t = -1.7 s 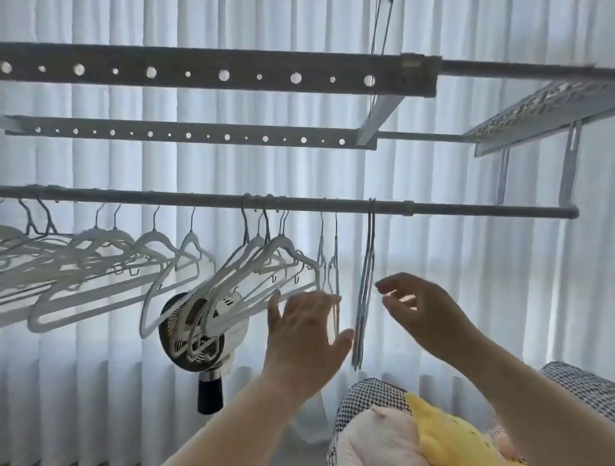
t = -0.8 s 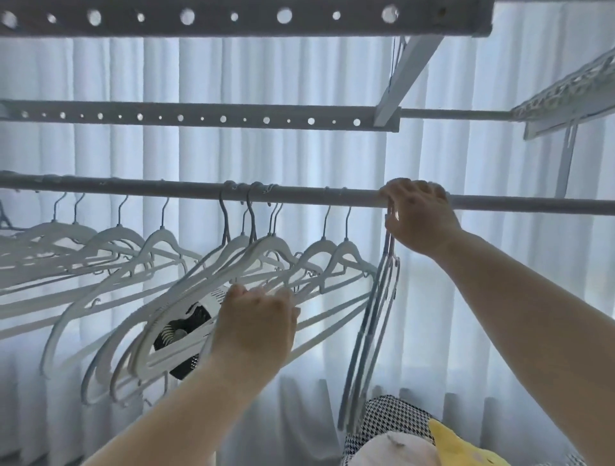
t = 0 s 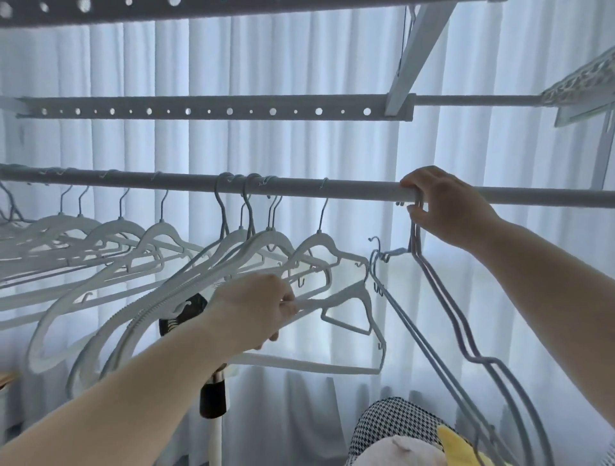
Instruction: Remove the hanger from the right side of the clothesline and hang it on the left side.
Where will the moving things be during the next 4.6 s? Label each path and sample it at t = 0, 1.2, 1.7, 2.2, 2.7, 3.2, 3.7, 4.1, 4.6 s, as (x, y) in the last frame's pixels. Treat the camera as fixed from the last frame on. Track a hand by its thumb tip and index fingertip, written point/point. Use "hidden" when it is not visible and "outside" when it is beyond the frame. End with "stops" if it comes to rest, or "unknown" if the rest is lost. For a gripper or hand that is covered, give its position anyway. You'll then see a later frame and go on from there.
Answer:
white plastic hanger: (332, 331) outside hidden outside outside outside (350, 319) (360, 313) (387, 305)
white plastic hanger: (309, 264) (309, 264) (309, 264) (309, 264) (309, 264) (309, 264) (309, 264) (309, 264) (332, 283)
pair of gray wire hangers: (452, 336) (411, 380) (411, 380) (411, 380) (402, 324) (435, 350) (441, 346) (455, 337) (448, 342)
left hand: (299, 293)/(293, 312) outside unknown
right hand: (410, 203)/(399, 185) (183, 428)/outside outside (226, 462)/outside (345, 301)/(353, 303) (404, 310)/(403, 291) (414, 297)/(415, 272) (430, 293)/(422, 270) (426, 298)/(420, 273)

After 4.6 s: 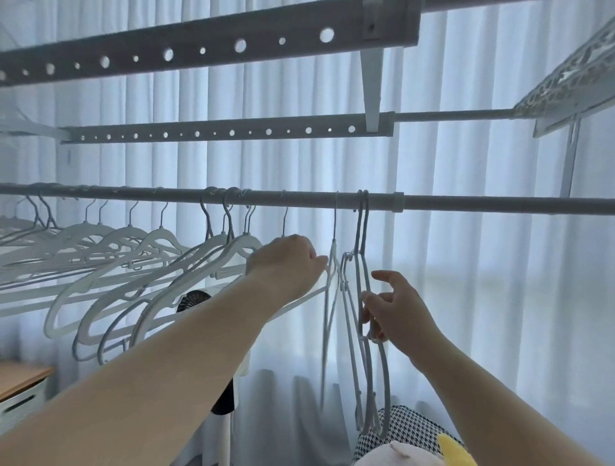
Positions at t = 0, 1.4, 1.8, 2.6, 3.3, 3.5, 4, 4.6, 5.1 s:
white plastic hanger: (331, 298) (341, 302) (346, 302) (279, 355) (279, 355) (279, 355) (279, 355) (309, 290) (321, 295)
white plastic hanger: (283, 279) (270, 291) (251, 331) outside hidden hidden outside (199, 307) (256, 276)
pair of gray wire hangers: (366, 327) (363, 324) (375, 328) (249, 416) (249, 416) (249, 416) (249, 416) (325, 311) (330, 308)
left hand: (322, 252)/(312, 262) (226, 279)/(230, 283) (205, 301)/(206, 316) outside unknown
right hand: (362, 291)/(363, 271) (335, 206)/(334, 192) (329, 213)/(326, 183) (189, 337)/(189, 359) outside outside (183, 297)/(179, 288) (318, 209)/(329, 183) (340, 212)/(334, 192)

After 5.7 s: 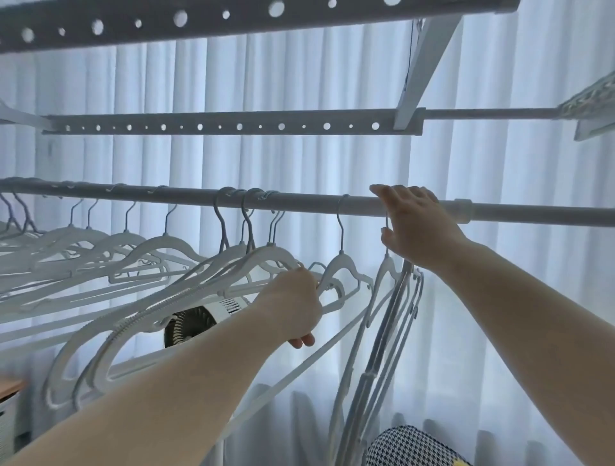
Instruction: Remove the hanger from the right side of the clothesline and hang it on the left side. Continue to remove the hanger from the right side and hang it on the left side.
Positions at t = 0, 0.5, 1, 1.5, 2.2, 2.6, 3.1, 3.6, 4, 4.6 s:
white plastic hanger: (370, 317) (377, 323) (403, 335) (401, 332) (410, 329) (422, 329) (371, 358) stops
white plastic hanger: (327, 312) (344, 324) (372, 334) (370, 335) (380, 331) (384, 333) (331, 363) stops
white plastic hanger: (245, 283) (245, 283) (245, 283) (244, 294) (256, 297) (249, 369) (180, 461) outside hidden hidden
pair of gray wire hangers: (386, 346) (409, 357) (435, 352) (429, 347) (447, 348) (464, 348) (396, 393) stops
left hand: (302, 294)/(314, 297) (338, 299)/(338, 304) (222, 288)/(213, 258) (182, 284)/(185, 277) (204, 263)/(203, 274) (206, 317)/(204, 322) (73, 414)/(31, 458) unknown
right hand: (385, 221)/(370, 181) (386, 221)/(365, 182) (346, 206)/(346, 180) (347, 205)/(345, 196) (349, 208)/(345, 195) (347, 222)/(343, 186) (253, 291)/(255, 275) outside unknown

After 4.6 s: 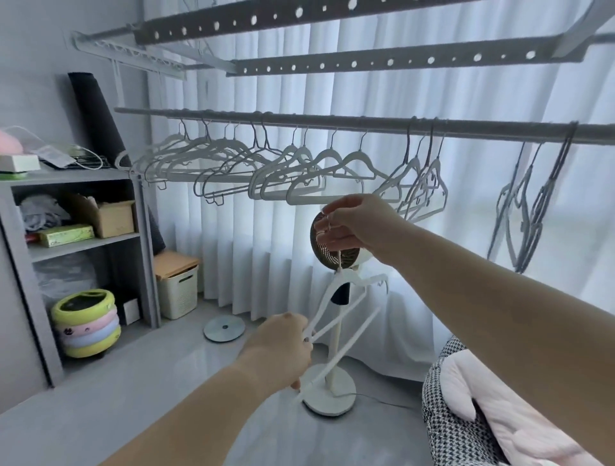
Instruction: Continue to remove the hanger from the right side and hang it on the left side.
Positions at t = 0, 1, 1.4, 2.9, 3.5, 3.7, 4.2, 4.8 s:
white plastic hanger: (522, 211) (522, 211) (522, 211) (538, 193) (527, 193) (531, 193) (527, 194) (540, 202)
white plastic hanger: (503, 211) (503, 211) (503, 211) (522, 193) (511, 194) (514, 195) (510, 196) (530, 204)
white plastic hanger: (336, 317) (464, 223) (479, 189) (487, 203) (479, 198) (480, 198) (484, 201) (507, 207)
white plastic hanger: (428, 192) (428, 192) hidden (429, 192) (438, 191) (447, 189) (447, 187) (432, 224)
pair of gray wire hangers: (536, 221) (536, 221) (536, 221) (555, 202) (548, 203) (553, 204) (546, 204) (554, 211)
left hand: (306, 333)/(313, 338) (431, 221)/(434, 235) (450, 176)/(456, 189) (433, 181)/(422, 168) (427, 178)/(421, 191) (433, 179)/(429, 190) (434, 172)/(428, 182) (418, 205)/(415, 218)
right hand: (329, 218)/(323, 215) (497, 174)/(487, 179) (525, 129)/(523, 107) (502, 137)/(503, 113) (504, 135)/(499, 122) (507, 136)/(501, 123) (507, 136)/(505, 123) (511, 144)/(509, 121)

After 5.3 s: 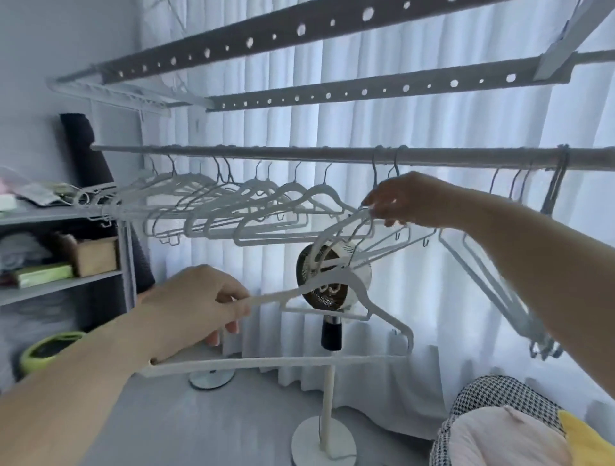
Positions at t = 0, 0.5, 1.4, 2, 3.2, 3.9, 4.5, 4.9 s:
white plastic hanger: (509, 279) (509, 279) (509, 279) (509, 279) (579, 239) (548, 233) (476, 235) (476, 235)
white plastic hanger: (495, 274) (495, 274) (495, 274) (495, 274) (549, 245) (525, 239) (481, 240) (481, 240)
white plastic hanger: (476, 269) (476, 269) (476, 269) (476, 269) (521, 248) (500, 243) (467, 240) (467, 240)
white plastic hanger: (312, 322) (182, 423) (171, 459) (349, 384) (429, 242) (448, 245) stops
white plastic hanger: (360, 231) (360, 231) (360, 231) (360, 231) (360, 231) (360, 231) (372, 224) (373, 223)
pair of gray wire hangers: (543, 298) (543, 298) (543, 298) (543, 298) outside (597, 236) (510, 247) (510, 247)
left hand: (251, 301)/(248, 320) (39, 367)/(53, 333) outside (330, 359)/(339, 363) (428, 209)/(433, 216) (435, 200)/(432, 206) (352, 218)/(350, 218) (355, 213)/(355, 223)
right hand: (366, 211)/(356, 206) (206, 276)/(210, 297) (184, 287)/(164, 295) (444, 249)/(433, 247) (499, 168)/(489, 145) (485, 166)/(485, 138) (408, 155)/(397, 142) (402, 150)/(403, 145)

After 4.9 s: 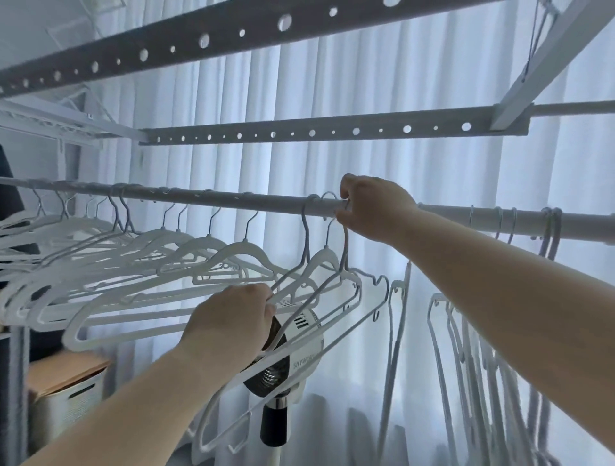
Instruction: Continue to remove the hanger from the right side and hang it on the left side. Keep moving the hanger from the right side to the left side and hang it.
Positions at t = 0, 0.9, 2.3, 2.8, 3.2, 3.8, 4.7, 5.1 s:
white plastic hanger: (397, 336) (401, 360) hidden (369, 348) (369, 348) (369, 348) (369, 348) (414, 396)
white plastic hanger: (298, 307) (296, 383) outside outside outside outside outside (249, 400)
single gray wire hanger: (322, 331) (384, 362) hidden hidden hidden hidden (346, 367) (376, 404)
left hand: (270, 293)/(267, 311) (256, 344)/(263, 353) unknown
right hand: (340, 202)/(343, 194) (372, 220)/(367, 192) (103, 409)/(115, 353) (123, 417)/(153, 373) (43, 435)/outside outside (346, 393)/(343, 371) (362, 342)/(357, 307)

